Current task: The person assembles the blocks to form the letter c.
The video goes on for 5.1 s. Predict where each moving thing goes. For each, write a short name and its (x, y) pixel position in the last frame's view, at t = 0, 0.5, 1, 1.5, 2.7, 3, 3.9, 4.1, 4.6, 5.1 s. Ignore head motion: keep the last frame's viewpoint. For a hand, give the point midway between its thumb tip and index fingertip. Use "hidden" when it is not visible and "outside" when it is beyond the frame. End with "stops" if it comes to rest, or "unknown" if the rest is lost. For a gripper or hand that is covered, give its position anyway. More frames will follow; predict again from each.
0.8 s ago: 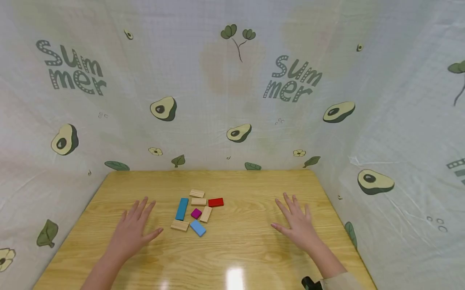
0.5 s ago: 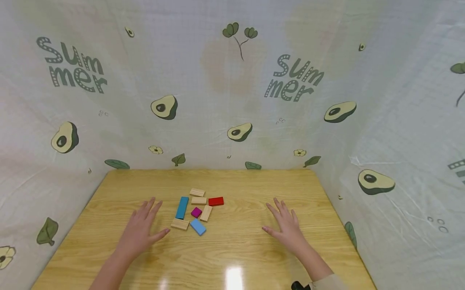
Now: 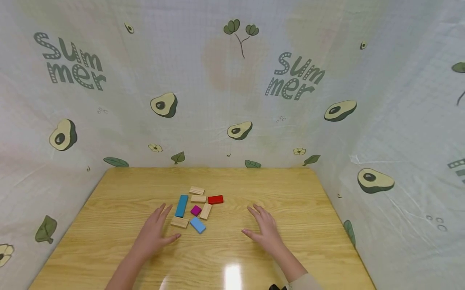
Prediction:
long teal-blue block: (182, 205) (182, 205) (182, 205) (182, 205) (182, 203) (182, 204) (179, 202) (178, 200) (185, 198) (208, 207)
left hand: (174, 223) (175, 222) (178, 224) (180, 224) (184, 206) (183, 208) (181, 206) (179, 205) (185, 203) (208, 211)
right hand: (247, 221) (224, 223) (207, 226) (198, 226) (195, 222) (195, 221) (199, 216) (201, 215) (216, 214) (233, 214)

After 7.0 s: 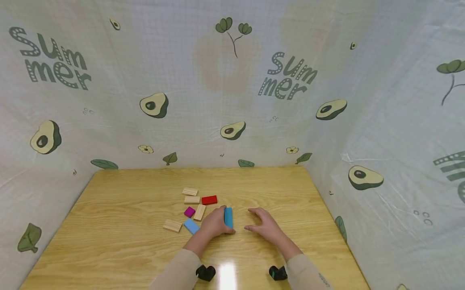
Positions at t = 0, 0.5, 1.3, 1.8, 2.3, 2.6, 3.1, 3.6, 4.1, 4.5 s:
plain wooden block: (200, 212) (200, 212) (200, 212) (200, 212) (200, 212) (200, 212) (198, 213) (198, 214) (203, 215) (210, 215)
left hand: (231, 221) (227, 223) (208, 225) (195, 222) (188, 221) (185, 222) (183, 221) (183, 222) (188, 221) (195, 218)
right hand: (248, 220) (243, 219) (222, 219) (207, 218) (199, 217) (196, 217) (194, 217) (196, 219) (199, 218) (207, 218)

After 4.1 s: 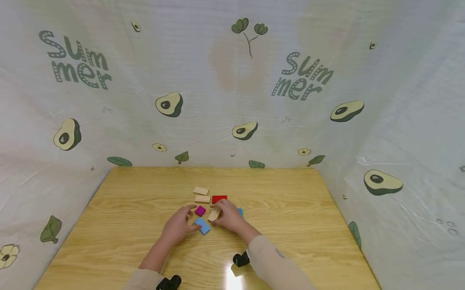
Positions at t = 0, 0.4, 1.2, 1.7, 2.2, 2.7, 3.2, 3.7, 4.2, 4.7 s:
plain wooden block: (214, 214) (221, 214) (241, 220) (251, 228) (252, 233) (252, 235) (251, 236) stops
left hand: (199, 220) (206, 217) (226, 219) (236, 223) (240, 222) stops
right hand: (210, 217) (218, 217) (238, 223) (247, 231) (249, 237) (248, 239) (246, 240) (247, 241) (249, 243) (252, 242)

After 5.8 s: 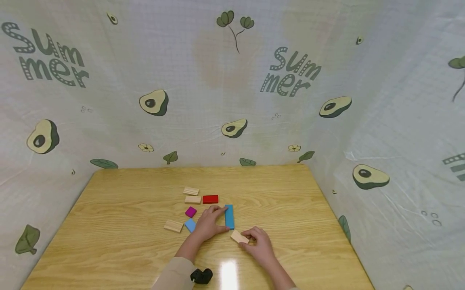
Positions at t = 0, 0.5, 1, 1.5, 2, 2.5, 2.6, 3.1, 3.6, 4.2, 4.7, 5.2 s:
right hand: (241, 243) (239, 243) (239, 243) (239, 242) (239, 241) (240, 241) (240, 240) (235, 230) (218, 222) (191, 223) (175, 229) (168, 233)

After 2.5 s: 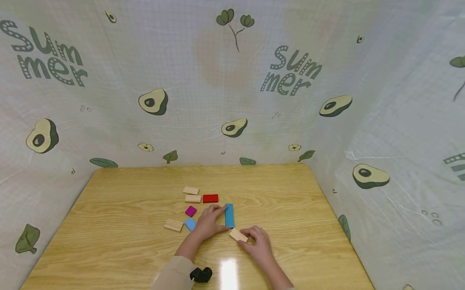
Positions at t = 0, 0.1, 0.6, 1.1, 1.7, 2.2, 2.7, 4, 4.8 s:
plain wooden block: (174, 225) (174, 225) (174, 225) (174, 225) (174, 225) (174, 225) (172, 225) (172, 224) (193, 212)
left hand: (229, 220) (229, 219) (214, 215) (193, 216) (166, 222) (151, 228) (147, 232) (148, 230) (179, 223)
right hand: (240, 240) (240, 240) (235, 229) (218, 221) (191, 223) (175, 229) (168, 232) (169, 230) (190, 218)

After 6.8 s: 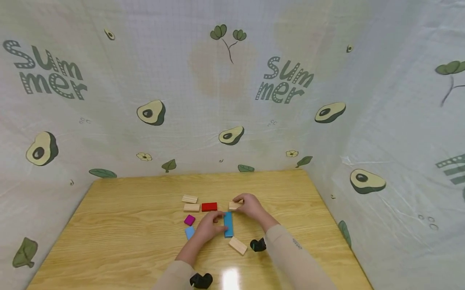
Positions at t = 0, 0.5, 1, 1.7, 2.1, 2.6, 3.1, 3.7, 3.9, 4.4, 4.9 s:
right hand: (235, 209) (235, 208) (234, 208) (239, 202) (242, 202) (240, 204) stops

